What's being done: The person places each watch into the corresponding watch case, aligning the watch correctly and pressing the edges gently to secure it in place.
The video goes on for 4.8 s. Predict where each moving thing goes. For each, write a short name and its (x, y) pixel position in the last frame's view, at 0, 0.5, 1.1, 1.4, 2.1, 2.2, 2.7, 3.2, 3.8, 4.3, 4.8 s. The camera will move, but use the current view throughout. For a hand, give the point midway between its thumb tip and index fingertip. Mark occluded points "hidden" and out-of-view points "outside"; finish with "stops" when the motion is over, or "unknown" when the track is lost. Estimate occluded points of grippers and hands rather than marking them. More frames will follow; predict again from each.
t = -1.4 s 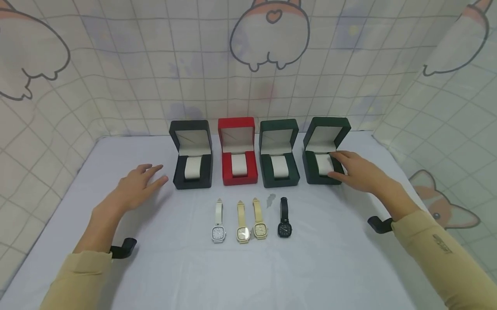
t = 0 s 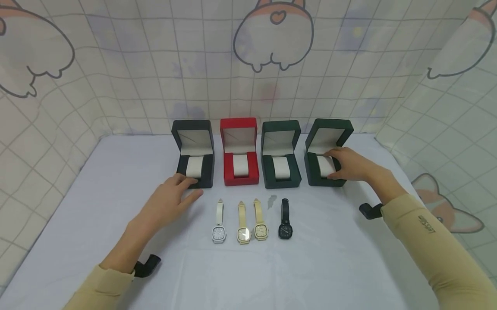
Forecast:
left hand: (201, 187) (212, 195) (218, 203) (219, 208) (221, 219) (221, 219) (221, 224) (221, 227) (220, 222) (219, 220) (219, 218)

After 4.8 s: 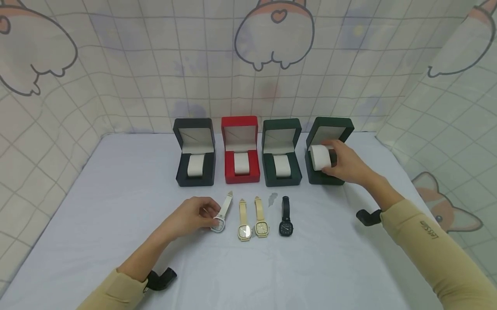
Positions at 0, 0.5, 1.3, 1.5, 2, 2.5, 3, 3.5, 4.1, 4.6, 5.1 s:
white watch cushion: (320, 157) (320, 157) (315, 155) (314, 155) (311, 155) (309, 157) (306, 161) (300, 164) (289, 170) (284, 172) (279, 174)
white wristwatch: (219, 220) (219, 215) (222, 201) (224, 200) (231, 194) (236, 191) (238, 188) (243, 186) (249, 183) (253, 182) (255, 183)
left hand: (220, 216) (220, 211) (223, 199) (225, 196) (231, 192) (235, 188) (237, 185) (241, 183) (247, 180) (251, 179) (253, 179)
right hand: (319, 156) (319, 156) (314, 155) (313, 155) (310, 156) (308, 157) (305, 160) (300, 163) (290, 169) (283, 171) (279, 173)

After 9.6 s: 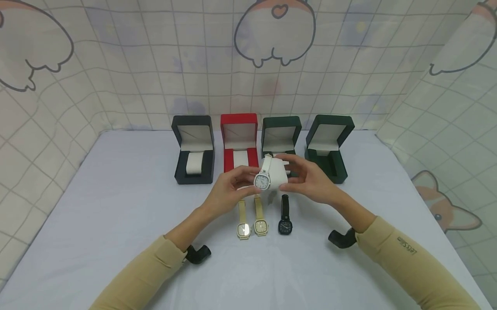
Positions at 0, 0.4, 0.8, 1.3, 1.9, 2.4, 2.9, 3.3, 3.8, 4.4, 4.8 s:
white watch cushion: (276, 173) (277, 172) (275, 173) (272, 174) (269, 174) (268, 173) (269, 171) (272, 172) (269, 175) stops

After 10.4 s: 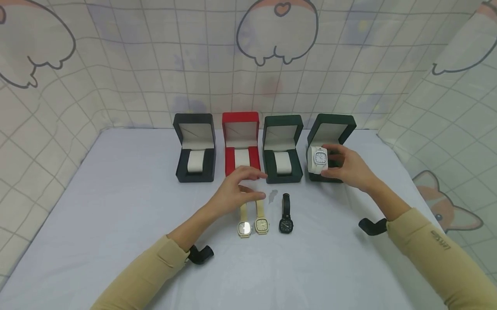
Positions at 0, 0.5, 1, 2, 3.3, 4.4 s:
white watch cushion: (318, 160) (330, 157) (329, 159) (328, 161) hidden (328, 161)
white wristwatch: (320, 158) (331, 155) (331, 156) (329, 158) hidden (329, 159)
left hand: (264, 185) (264, 187) (264, 186) (264, 187) (259, 190) (247, 197)
right hand: (319, 160) (329, 156) (329, 158) (327, 160) (296, 158) (281, 162)

